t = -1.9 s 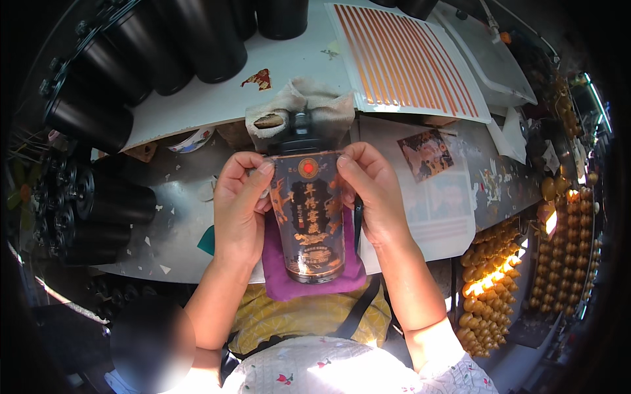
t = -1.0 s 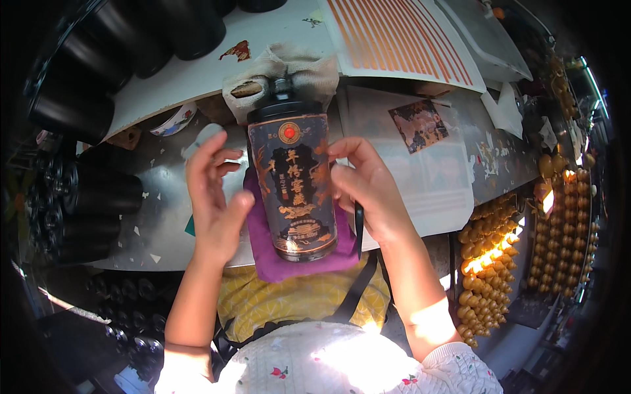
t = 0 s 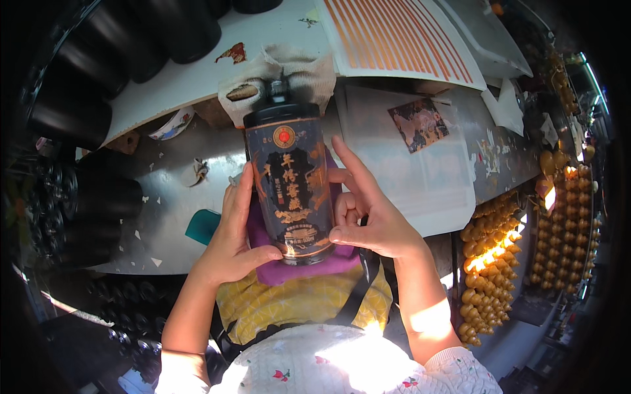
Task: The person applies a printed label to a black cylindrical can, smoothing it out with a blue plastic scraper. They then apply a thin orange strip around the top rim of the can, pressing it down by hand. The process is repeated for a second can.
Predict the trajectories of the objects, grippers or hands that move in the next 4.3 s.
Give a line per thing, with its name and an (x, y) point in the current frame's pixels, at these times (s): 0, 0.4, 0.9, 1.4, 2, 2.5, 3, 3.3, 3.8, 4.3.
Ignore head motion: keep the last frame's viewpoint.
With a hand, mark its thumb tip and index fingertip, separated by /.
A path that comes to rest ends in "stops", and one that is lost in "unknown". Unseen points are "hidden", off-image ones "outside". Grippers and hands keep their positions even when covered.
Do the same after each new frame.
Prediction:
black and gold printed label: (293, 187) (292, 190) (293, 190) (296, 191) (311, 181) (288, 185) (284, 184) (287, 184) (290, 186) (292, 190)
blue plastic scraper: (365, 256) (356, 210) (355, 209) (364, 228) (372, 246) (364, 263) (358, 263) (357, 265) (358, 263) (354, 215)
left hand: (285, 257)/(242, 162) (289, 245)/(243, 141) (286, 248)/(240, 144) (294, 261)/(243, 146) (305, 253)/(259, 171) (283, 246)/(261, 168) (294, 262)/(256, 176) (296, 264)/(256, 174) (276, 241)/(254, 175) (285, 223)/(247, 142)
right hand: (331, 234)/(338, 143) (319, 232)/(321, 130) (317, 226)/(323, 122) (322, 227)/(327, 124) (338, 229)/(332, 149) (332, 234)/(329, 159) (324, 239)/(326, 159) (323, 241)/(328, 158) (325, 241)/(329, 158) (321, 231)/(322, 131)

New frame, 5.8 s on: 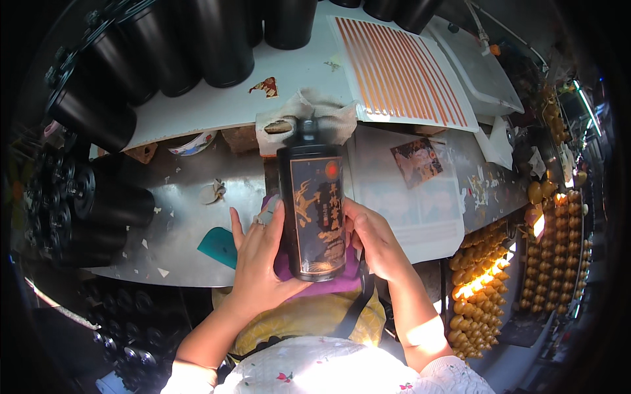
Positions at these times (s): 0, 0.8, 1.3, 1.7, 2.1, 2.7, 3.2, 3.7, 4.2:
black cylindrical bottle: (314, 207) (310, 203) (308, 205) (307, 206) (306, 207) (305, 206) (300, 199) (317, 211) (319, 206)
black and gold printed label: (319, 214) (310, 208) (308, 210) (307, 211) (308, 212) (307, 212) (303, 202) (322, 216) (327, 213)
blue plastic scraper: (363, 268) (366, 279) (363, 285) (364, 283) (363, 283) (349, 260) (335, 200) (316, 127) (304, 293)
left hand: (316, 274)/(279, 200) (308, 271)/(274, 195) (285, 258)/(266, 196) (287, 260)/(263, 199) unknown
right hand: (361, 215)/(328, 201) (347, 234)/(340, 195) (336, 255)/(338, 200) (337, 256)/(338, 200) (335, 258)/(344, 194) (352, 258)/(351, 232) (314, 268)/(307, 255) (312, 135)/(320, 135) (319, 311)/(309, 304)

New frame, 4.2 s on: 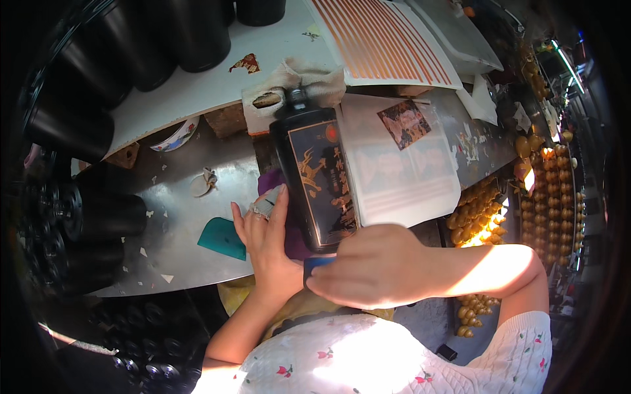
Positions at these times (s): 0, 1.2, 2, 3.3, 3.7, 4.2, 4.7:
black cylindrical bottle: (315, 177) (410, 172) (341, 168) (346, 175) (341, 173) (322, 175) (354, 161)
black and gold printed label: (324, 183) (419, 177) (345, 173) (350, 178) (345, 176) (325, 182) (359, 164)
blue plastic scraper: (317, 269) (321, 60) (336, 145) (348, 155) (349, 235) (314, 257) (454, 128)
left hand: (333, 241)/(281, 187) (349, 225)/(309, 129) (321, 256)/(265, 189) (319, 257)/(246, 181) (319, 258)/(250, 182) (325, 239)/(266, 176) (292, 270)/(225, 207)
right hand: (336, 285)/(326, 280) (331, 64)/(323, 42) (337, 148)/(345, 126) (349, 163)/(359, 144) (360, 241)/(359, 232) (339, 272)/(328, 266) (460, 96)/(453, 104)

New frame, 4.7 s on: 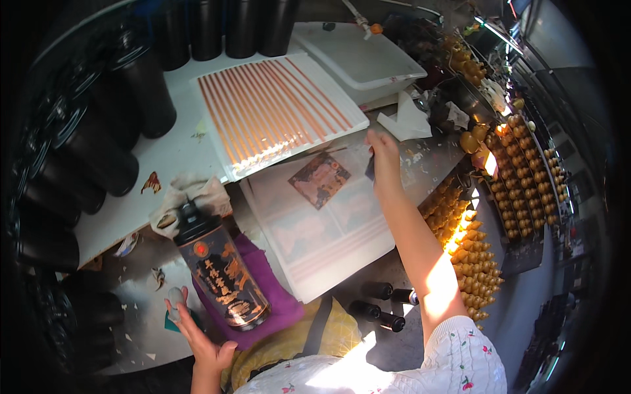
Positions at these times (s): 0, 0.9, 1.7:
blue plastic scraper: (371, 167) (371, 164) (321, 265)
thin orange strip: (320, 91) (330, 98) (243, 223)
left hand: (236, 340)/(173, 298) (202, 324)/(161, 284) (263, 264)/(238, 212)
right hand: (368, 134)/(365, 143) (371, 129)/(364, 135) (280, 175)/(292, 173)

